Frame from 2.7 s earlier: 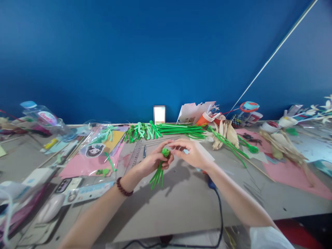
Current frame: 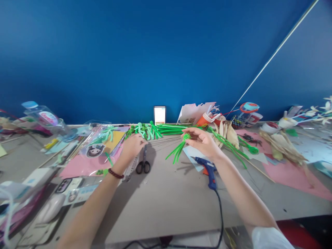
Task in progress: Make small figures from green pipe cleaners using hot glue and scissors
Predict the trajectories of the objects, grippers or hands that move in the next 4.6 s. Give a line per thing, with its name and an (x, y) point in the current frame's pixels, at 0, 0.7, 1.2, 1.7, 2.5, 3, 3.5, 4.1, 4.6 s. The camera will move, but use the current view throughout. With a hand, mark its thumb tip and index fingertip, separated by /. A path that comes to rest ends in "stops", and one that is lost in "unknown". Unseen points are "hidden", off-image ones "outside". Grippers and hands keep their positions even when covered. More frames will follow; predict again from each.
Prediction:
green pipe cleaner bundle with knotted head: (179, 147) (168, 155) (167, 150) (166, 150) (169, 151) (165, 159) stops
left hand: (147, 141)/(144, 147) (167, 147)/(170, 146) (168, 151)/(170, 153) (167, 151)/(170, 154) (169, 151)/(172, 155) (170, 153)/(173, 158) (169, 152)/(171, 159) (170, 150)/(176, 157) (170, 150)/(175, 155)
right hand: (186, 140)/(183, 132) (177, 150)/(174, 142) (175, 150)/(170, 144) (172, 151)/(168, 145) (176, 149)/(172, 145) (175, 148)/(172, 146) (176, 146)/(172, 147) (174, 146)/(170, 144) (176, 144)/(171, 142)

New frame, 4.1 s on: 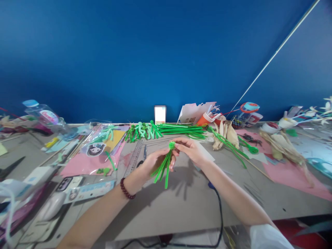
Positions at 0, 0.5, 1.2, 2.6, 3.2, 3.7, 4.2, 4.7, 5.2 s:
green pipe cleaner bundle with knotted head: (167, 162) (166, 160) (165, 160) (166, 157) (168, 152) (169, 152) (170, 152) (166, 155) (166, 155)
left hand: (170, 149)/(177, 156) (170, 149)/(176, 154) (172, 148)/(171, 154) (172, 150)/(172, 157) (170, 152)/(174, 154) (172, 153)/(174, 157) (172, 153)/(175, 157) (172, 150)/(171, 155) (169, 149)/(170, 150)
right hand: (175, 145)/(171, 143) (176, 144)/(171, 141) (173, 147)/(169, 141) (173, 147)/(170, 139) (174, 150)/(169, 147) (175, 154)/(171, 151) (178, 153)/(172, 151) (178, 150)/(171, 143) (175, 146)/(171, 141)

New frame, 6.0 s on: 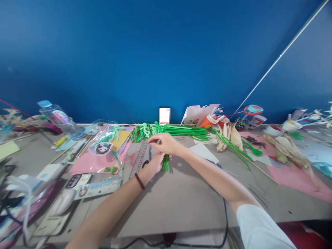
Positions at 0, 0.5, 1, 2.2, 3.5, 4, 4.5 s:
short green pipe cleaner piece: (117, 159) (117, 159) (117, 159) (117, 159) (117, 159) (117, 157) (131, 149)
right hand: (152, 144)/(147, 145) (136, 141)/(134, 144) (130, 141)/(127, 141) (173, 145)/(173, 145) (125, 161)/(122, 163) (117, 165)/(116, 161) (139, 146)/(139, 148)

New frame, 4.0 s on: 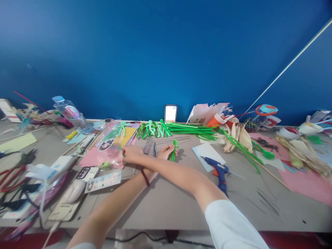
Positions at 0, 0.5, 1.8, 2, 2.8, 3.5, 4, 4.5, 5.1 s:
short green pipe cleaner piece: (123, 152) (137, 145) hidden hidden hidden hidden hidden hidden hidden
right hand: (123, 160)/(122, 156) (145, 143)/(145, 144) (177, 145)/(176, 147) (177, 145)/(176, 147) (179, 143)/(177, 143) (179, 142)/(181, 146) stops

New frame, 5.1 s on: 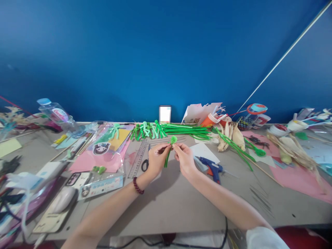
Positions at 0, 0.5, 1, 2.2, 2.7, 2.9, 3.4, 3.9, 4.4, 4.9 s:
green pipe cleaner bundle with knotted head: (169, 150) (169, 150) (169, 150) (168, 152) (169, 151) (170, 150) (169, 144) (168, 152) (170, 148) (169, 142)
right hand: (173, 145)/(174, 148) (173, 144)/(173, 146) (173, 142)/(174, 143) (174, 144)/(172, 145) (174, 142)/(173, 142) (174, 141)/(174, 141) (174, 143)/(172, 142) (174, 142)/(172, 144) (175, 139)/(174, 141) (173, 142)/(172, 142)

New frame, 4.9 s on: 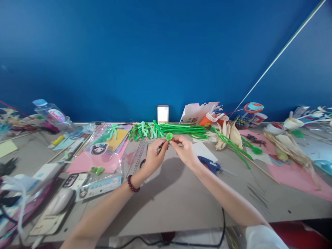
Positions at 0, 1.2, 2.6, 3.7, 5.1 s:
green pipe cleaner bundle with knotted head: (167, 142) (168, 149) (171, 149) (168, 151) (167, 148)

